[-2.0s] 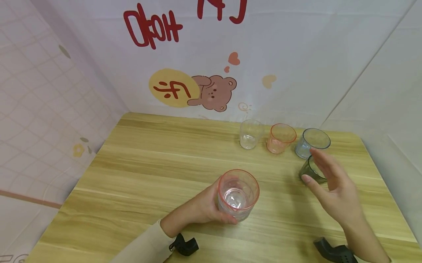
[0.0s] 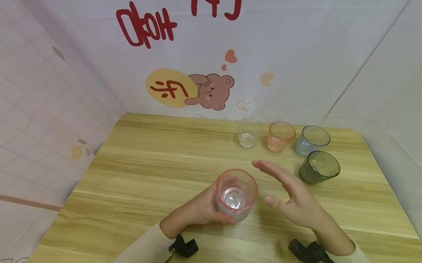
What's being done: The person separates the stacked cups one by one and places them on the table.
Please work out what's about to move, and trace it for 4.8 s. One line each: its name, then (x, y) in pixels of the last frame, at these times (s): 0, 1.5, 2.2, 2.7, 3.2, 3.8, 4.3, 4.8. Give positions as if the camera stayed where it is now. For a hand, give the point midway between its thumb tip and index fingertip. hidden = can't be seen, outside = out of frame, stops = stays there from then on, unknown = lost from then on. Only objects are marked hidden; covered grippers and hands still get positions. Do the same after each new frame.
pink translucent plastic cup: (237, 192) (237, 192) (237, 192) (236, 192) (235, 192) (244, 184) (266, 173) (279, 164)
right hand: (262, 180) (252, 190) (247, 192) (243, 193) (239, 193) (248, 185) (270, 172) (281, 163)

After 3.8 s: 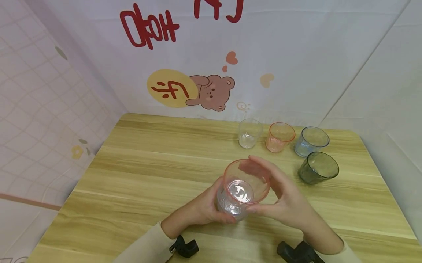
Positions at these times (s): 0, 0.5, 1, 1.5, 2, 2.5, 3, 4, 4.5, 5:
pink translucent plastic cup: (245, 183) (266, 172) (279, 164) (283, 162) stops
left hand: (239, 198) (238, 201) (237, 201) (237, 201) (237, 201) (237, 201) (237, 201) (238, 204) stops
right hand: (249, 184) (271, 171) (281, 163) (286, 161) (284, 161) (284, 160) (286, 160) (291, 159) (287, 165) (277, 171)

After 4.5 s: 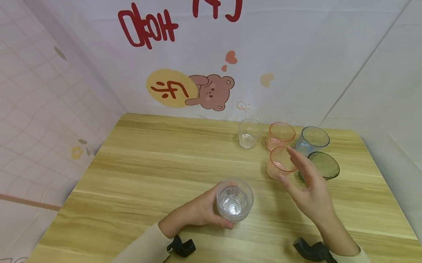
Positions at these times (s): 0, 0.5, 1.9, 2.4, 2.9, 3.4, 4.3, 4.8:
clear plastic cup: (235, 199) (235, 199) (235, 199) (235, 199) (235, 198) (235, 198) (242, 187) (246, 168)
right hand: (286, 165) (277, 172) (255, 187) (248, 195) (239, 199) (236, 199) (244, 188) (248, 167)

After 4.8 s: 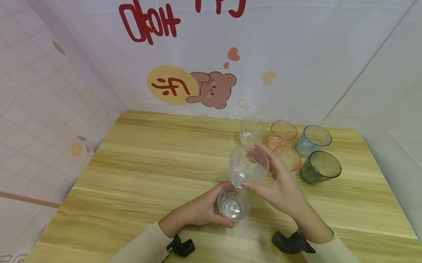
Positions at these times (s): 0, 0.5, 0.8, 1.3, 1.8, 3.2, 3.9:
clear plastic cup: (248, 167) (251, 158) stops
clear plastic cup: (234, 203) (234, 203) (234, 204) (234, 203) (234, 204) (221, 184) (212, 161)
left hand: (237, 205) (236, 206) (236, 206) (236, 206) (236, 206) (222, 185) (214, 161)
right hand: (250, 166) (253, 156) stops

